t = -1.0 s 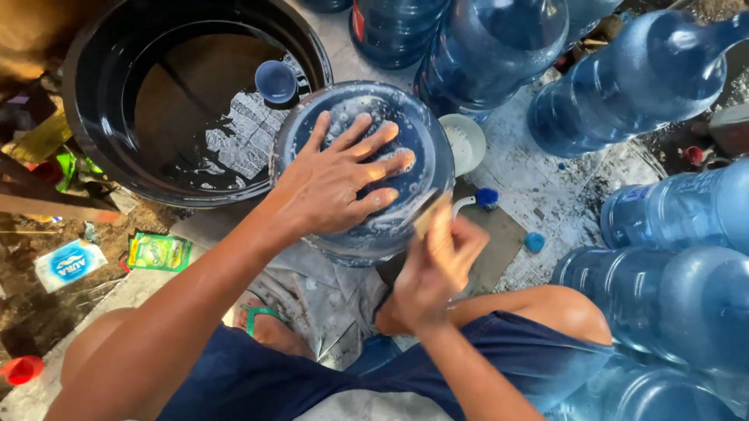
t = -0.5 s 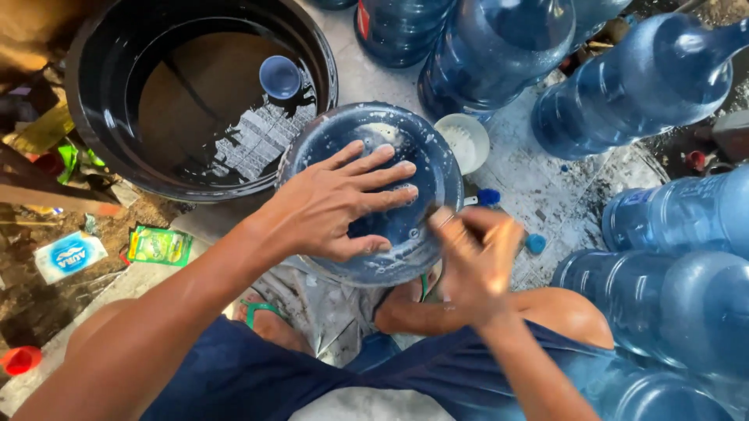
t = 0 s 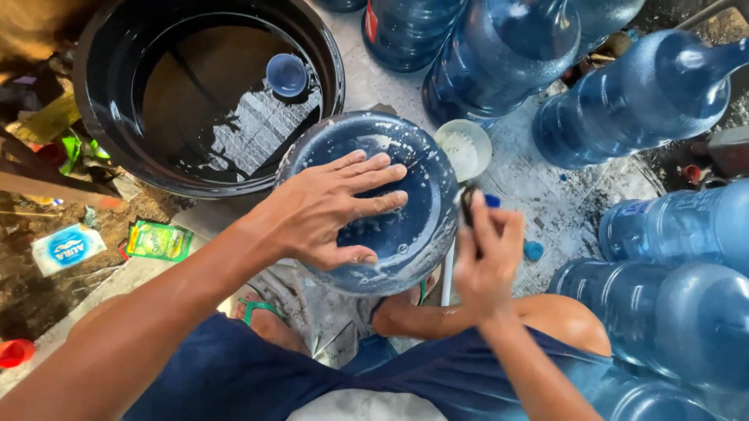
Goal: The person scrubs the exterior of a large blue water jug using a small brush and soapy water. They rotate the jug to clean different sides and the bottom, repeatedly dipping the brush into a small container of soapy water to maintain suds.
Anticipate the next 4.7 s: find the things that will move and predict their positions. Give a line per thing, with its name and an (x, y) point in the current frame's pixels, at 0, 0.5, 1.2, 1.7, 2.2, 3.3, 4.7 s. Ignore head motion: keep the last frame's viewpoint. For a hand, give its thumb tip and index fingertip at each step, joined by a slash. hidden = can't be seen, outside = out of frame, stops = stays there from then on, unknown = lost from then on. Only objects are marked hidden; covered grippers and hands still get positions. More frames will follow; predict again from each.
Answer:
large soapy blue water jug: (369, 203) (372, 210) (376, 213) (363, 229) (346, 192) (372, 181) (394, 200)
small dark scrub brush: (467, 205) (429, 246) (448, 194) (434, 196) (424, 244) (409, 268) (483, 171)
left hand: (376, 260)/(407, 196) (369, 272)/(392, 175) (383, 239)/(404, 179) (360, 252)/(389, 201) (352, 209)/(370, 157) (400, 200)/(405, 145) (378, 225)/(401, 171)
right hand: (465, 222)/(478, 194) (424, 268)/(411, 243) (436, 188)/(473, 238) (451, 215)/(442, 186) (417, 271)/(436, 247) (393, 290)/(422, 276) (484, 184)/(488, 156)

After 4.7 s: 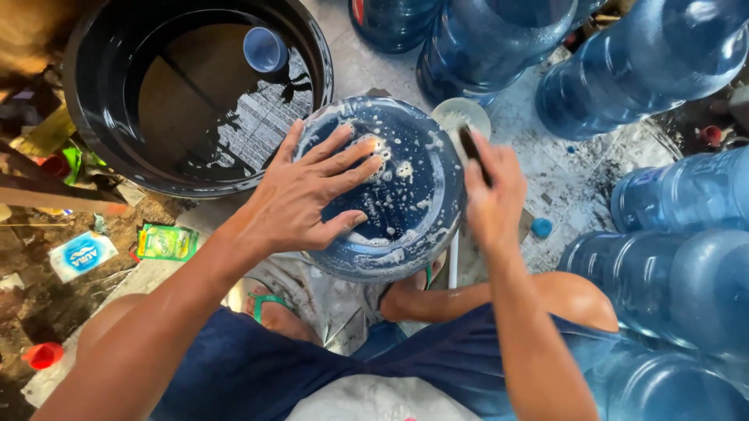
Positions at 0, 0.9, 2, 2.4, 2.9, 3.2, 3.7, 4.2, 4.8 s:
large soapy blue water jug: (377, 188) (378, 216) (351, 210) (345, 205) (381, 236) (349, 192) (332, 162) (366, 141) (363, 119)
small dark scrub brush: (470, 150) (412, 119) (436, 241) (438, 226) (351, 131) (428, 171) (634, 121) (453, 125) (441, 107)
left hand: (363, 214)/(382, 158) (372, 251)/(387, 190) (342, 243)/(359, 185) (339, 240)/(355, 176) (379, 284)/(401, 217) (360, 228)/(365, 159) (332, 161)/(318, 112) (378, 151)/(349, 105) (395, 120)/(349, 83)
right hand: (472, 163)/(474, 134) (426, 131)/(395, 110) (443, 241)/(449, 240) (434, 241)/(452, 213) (369, 127)/(338, 117) (432, 189)/(416, 163) (644, 132)/(648, 101) (464, 132)/(457, 117) (445, 122)/(441, 96)

